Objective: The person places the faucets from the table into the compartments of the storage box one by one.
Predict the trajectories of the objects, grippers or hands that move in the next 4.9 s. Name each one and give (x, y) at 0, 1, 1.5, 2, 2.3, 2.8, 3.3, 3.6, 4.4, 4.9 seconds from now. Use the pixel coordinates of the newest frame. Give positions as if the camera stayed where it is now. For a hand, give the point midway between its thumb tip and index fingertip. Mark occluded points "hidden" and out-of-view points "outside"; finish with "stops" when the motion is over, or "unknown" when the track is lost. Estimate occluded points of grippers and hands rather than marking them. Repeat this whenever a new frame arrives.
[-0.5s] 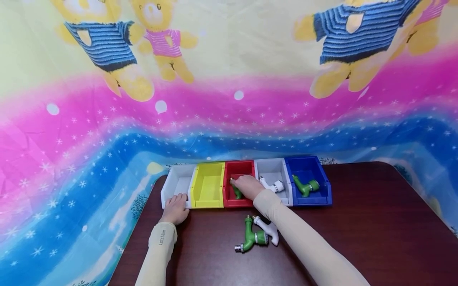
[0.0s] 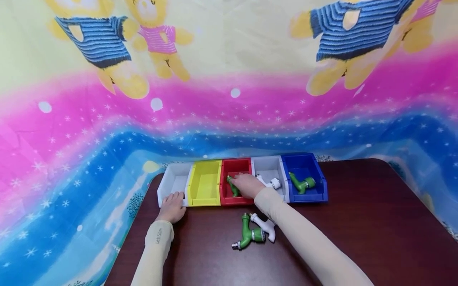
green faucet: (248, 234) (248, 234) (248, 234) (248, 234) (248, 234) (248, 234) (249, 234) (250, 233) (240, 213) (222, 187)
left hand: (186, 203) (186, 203) (186, 203) (184, 201) (186, 192) (247, 223) (263, 240) (264, 239) (254, 220) (234, 193)
right hand: (237, 187) (301, 156) (310, 161) stops

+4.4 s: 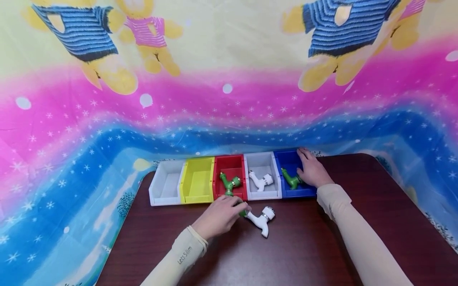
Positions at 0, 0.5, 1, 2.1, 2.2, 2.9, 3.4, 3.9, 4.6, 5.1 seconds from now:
green faucet: (233, 210) (215, 184) (203, 174) (197, 177) (197, 177) (197, 178) (198, 179) stops
left hand: (247, 216) (228, 190) (218, 176) (206, 177) (206, 178) stops

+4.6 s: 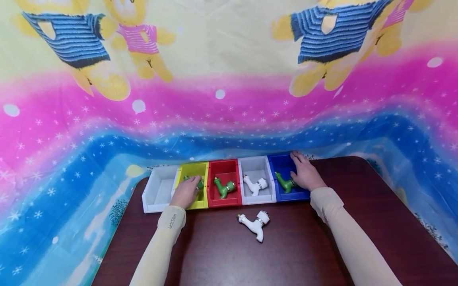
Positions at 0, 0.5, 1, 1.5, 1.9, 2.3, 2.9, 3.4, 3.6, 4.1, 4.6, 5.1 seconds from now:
left hand: (203, 185) (203, 185) (204, 186) (204, 186) (204, 185) (204, 185) (204, 185) (204, 185) (204, 184) (207, 181) (249, 195) (271, 227)

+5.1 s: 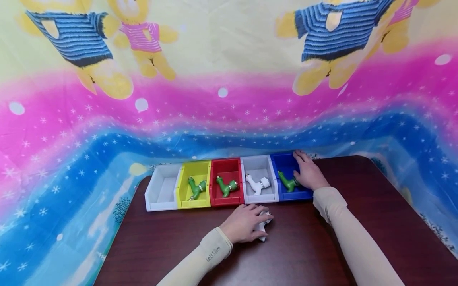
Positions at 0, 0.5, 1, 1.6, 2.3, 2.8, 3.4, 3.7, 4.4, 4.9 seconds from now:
white faucet: (258, 225) (258, 224) (258, 224) (257, 214) (240, 196) (218, 185) (194, 178) (182, 177) (164, 179) (162, 181)
left hand: (273, 226) (274, 234) (274, 235) (271, 223) (251, 208) (230, 198) (205, 191) (194, 189) (174, 187) (172, 189)

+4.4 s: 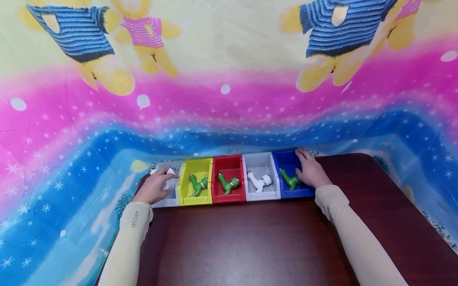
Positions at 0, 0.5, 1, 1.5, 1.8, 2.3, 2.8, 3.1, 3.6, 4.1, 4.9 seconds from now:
left hand: (176, 184) (174, 187) (173, 190) (172, 191) (171, 192) (172, 192) stops

